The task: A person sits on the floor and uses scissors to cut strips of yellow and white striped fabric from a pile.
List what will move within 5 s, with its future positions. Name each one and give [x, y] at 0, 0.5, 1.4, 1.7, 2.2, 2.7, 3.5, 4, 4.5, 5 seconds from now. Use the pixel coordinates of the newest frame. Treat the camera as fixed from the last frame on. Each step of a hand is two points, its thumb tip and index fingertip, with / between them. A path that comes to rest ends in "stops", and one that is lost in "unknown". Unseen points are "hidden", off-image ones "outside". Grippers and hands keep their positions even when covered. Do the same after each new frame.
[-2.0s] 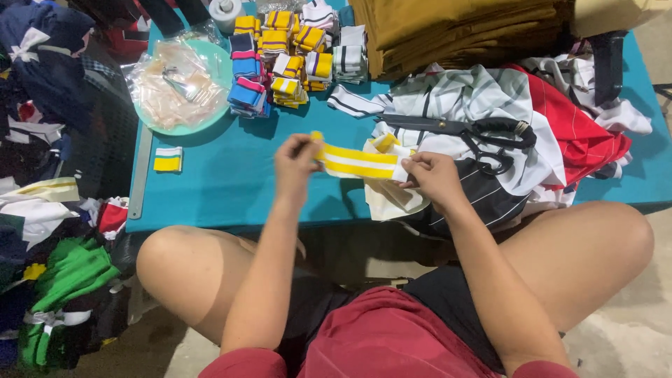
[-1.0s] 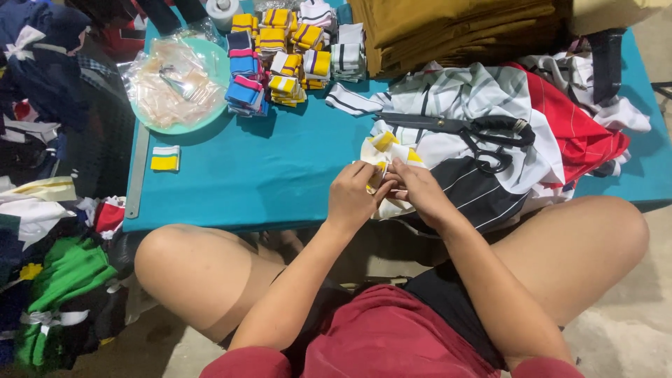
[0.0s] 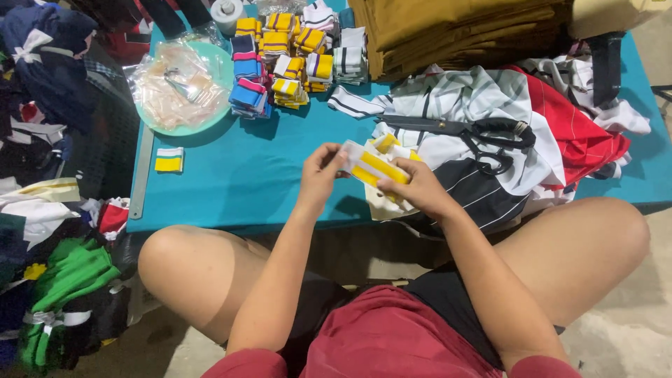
small yellow and white fabric strip: [374, 168] [369, 160] [346, 167] [347, 165] [363, 164] [365, 165] [373, 173] [361, 172] [363, 189] [361, 178]
left hand: [345, 153]/[349, 151] [339, 160]/[345, 158] [321, 175]/[324, 169] [322, 171]/[324, 170] [335, 168]/[338, 163] [336, 169]/[340, 165] [365, 171]/[365, 175] [366, 170]/[358, 178] [361, 189]/[363, 188] [350, 174]/[353, 173]
right hand: [377, 183]/[381, 175] [389, 163]/[387, 154] [364, 169]/[361, 159] [367, 168]/[365, 159] [386, 162]/[388, 159] [389, 165]/[387, 161] [371, 176]/[373, 174] [367, 181]/[361, 170] [363, 186]/[354, 170] [365, 188]/[366, 178]

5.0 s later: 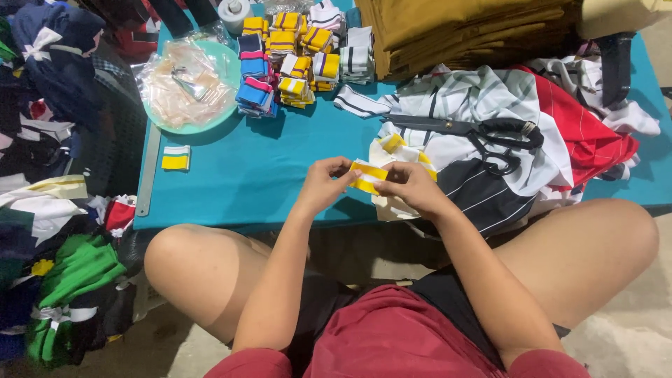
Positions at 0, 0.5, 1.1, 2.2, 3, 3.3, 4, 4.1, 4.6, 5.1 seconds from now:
small yellow and white fabric strip: [369, 176] [374, 169] [369, 167] [373, 188] [368, 176] [367, 175] [362, 173] [353, 160] [308, 97] [291, 83]
left hand: [358, 172]/[361, 171] [362, 169]/[362, 164] [358, 164]/[359, 165] [375, 192]/[383, 187] [370, 183]/[374, 177] [357, 165]/[366, 172] [361, 181]/[363, 169] [347, 168]/[349, 163] [292, 147]/[295, 141] [297, 159]/[307, 141]
right hand: [372, 186]/[373, 177] [387, 173]/[386, 159] [382, 170]/[384, 166] [386, 181]/[377, 181] [381, 177]/[371, 169] [381, 179]/[374, 178] [365, 177]/[363, 172] [356, 166]/[358, 157] [314, 101]/[312, 92] [298, 79]/[295, 76]

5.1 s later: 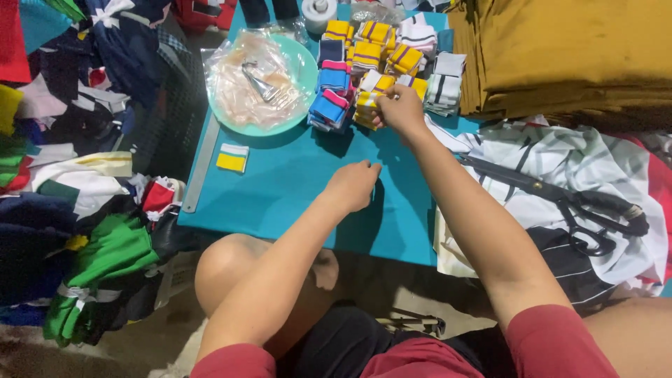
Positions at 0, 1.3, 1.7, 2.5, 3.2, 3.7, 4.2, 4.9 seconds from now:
large yellow and white striped fabric: [449, 239] [449, 239] [449, 239] [467, 206] [417, 225] [450, 196] [450, 194] [474, 190]
left hand: [364, 188]/[377, 169] [375, 198]/[381, 176] [420, 212]/[424, 208] [473, 175]/[452, 182] [373, 264]/[366, 256] [403, 263]/[392, 257] [477, 295]/[469, 286] [466, 174]/[458, 167]
right hand: [382, 102]/[378, 96] [421, 175]/[418, 143] [590, 211]/[593, 196] [560, 216]/[561, 196] [453, 209]/[463, 195] [487, 162]/[501, 116] [469, 252]/[462, 261] [512, 253]/[512, 202]

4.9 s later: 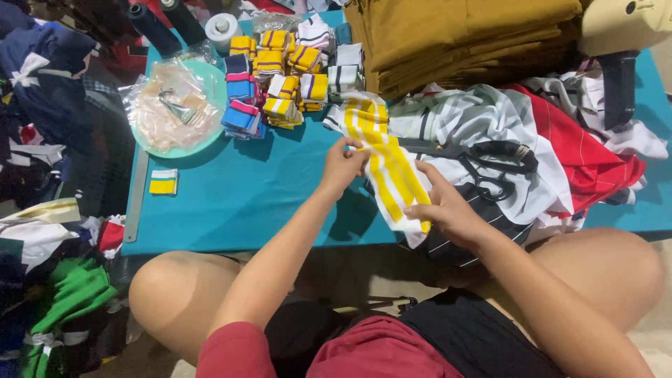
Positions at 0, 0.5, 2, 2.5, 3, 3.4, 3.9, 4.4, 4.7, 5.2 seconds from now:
large yellow and white striped fabric: [386, 165] [388, 185] [418, 219] [348, 174] [346, 180] [355, 176] [367, 186] [363, 182] [367, 188] [365, 173]
left hand: [366, 151]/[362, 146] [438, 231]/[420, 239] [335, 277]/[363, 260] [356, 247]/[352, 199] [350, 217]/[343, 192] [368, 218]/[349, 176] [353, 157]/[346, 137] [350, 127]/[347, 114] [355, 158]/[352, 146] [347, 143]/[344, 135]
right hand: [405, 213]/[406, 167] [460, 250]/[446, 249] [402, 109]/[399, 115] [318, 82]/[319, 82] [344, 154]/[354, 157] [383, 204]/[376, 207] [381, 210]/[377, 205] [364, 238]/[365, 226] [369, 232]/[370, 219] [369, 217]/[369, 208]

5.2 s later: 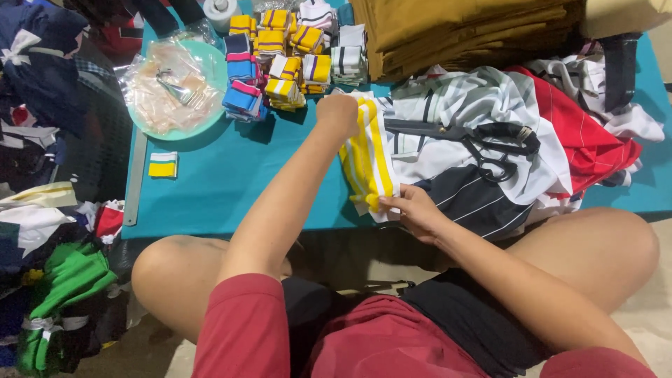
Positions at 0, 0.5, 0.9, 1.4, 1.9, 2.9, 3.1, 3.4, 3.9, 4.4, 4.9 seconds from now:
large yellow and white striped fabric: [368, 158] [365, 141] [362, 138] [360, 143] [361, 145] [360, 144] stops
black tailor scissors: [461, 133] [461, 133] [461, 133] [452, 132] [453, 133] [442, 145] [414, 157] [403, 171] [355, 198] [358, 201] [353, 197]
left hand: [351, 126]/[348, 118] [354, 113]/[338, 97] [374, 168]/[374, 197] [362, 188]/[339, 169] [369, 205]/[360, 181] [367, 193]/[341, 167] [388, 207]/[390, 188] [395, 229]/[391, 231] [344, 163]/[359, 176] [355, 168]/[364, 184] [347, 168]/[357, 187]
right hand: [375, 198]/[375, 190] [379, 197]/[378, 186] [384, 190]/[377, 182] [456, 142]/[453, 131] [464, 146]/[465, 128] [443, 163]/[450, 157] [411, 173]/[414, 184] [391, 184]/[396, 178] [348, 213]/[355, 230] [354, 223]/[363, 234] [357, 211]/[366, 227]

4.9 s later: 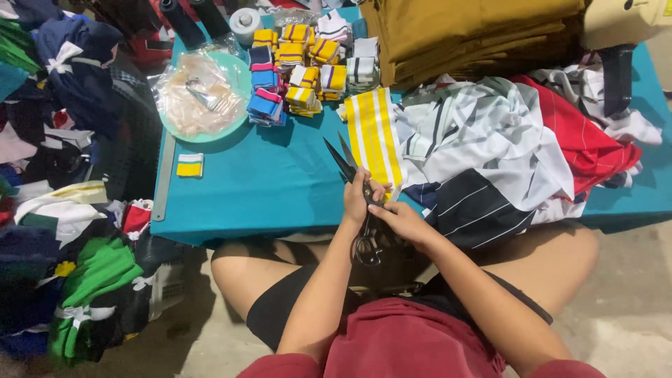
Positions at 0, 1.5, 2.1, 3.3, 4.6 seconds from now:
black tailor scissors: [366, 195] [364, 197] [372, 200] [393, 204] [394, 219]
left hand: [362, 167]/[371, 185] [359, 165]/[371, 191] [380, 157]/[378, 181] [363, 192]/[356, 198] [379, 196]/[382, 186]
right hand: [371, 208]/[378, 223] [373, 217]/[381, 204] [386, 237]/[395, 214] [401, 241]/[393, 224] [400, 251]/[389, 232]

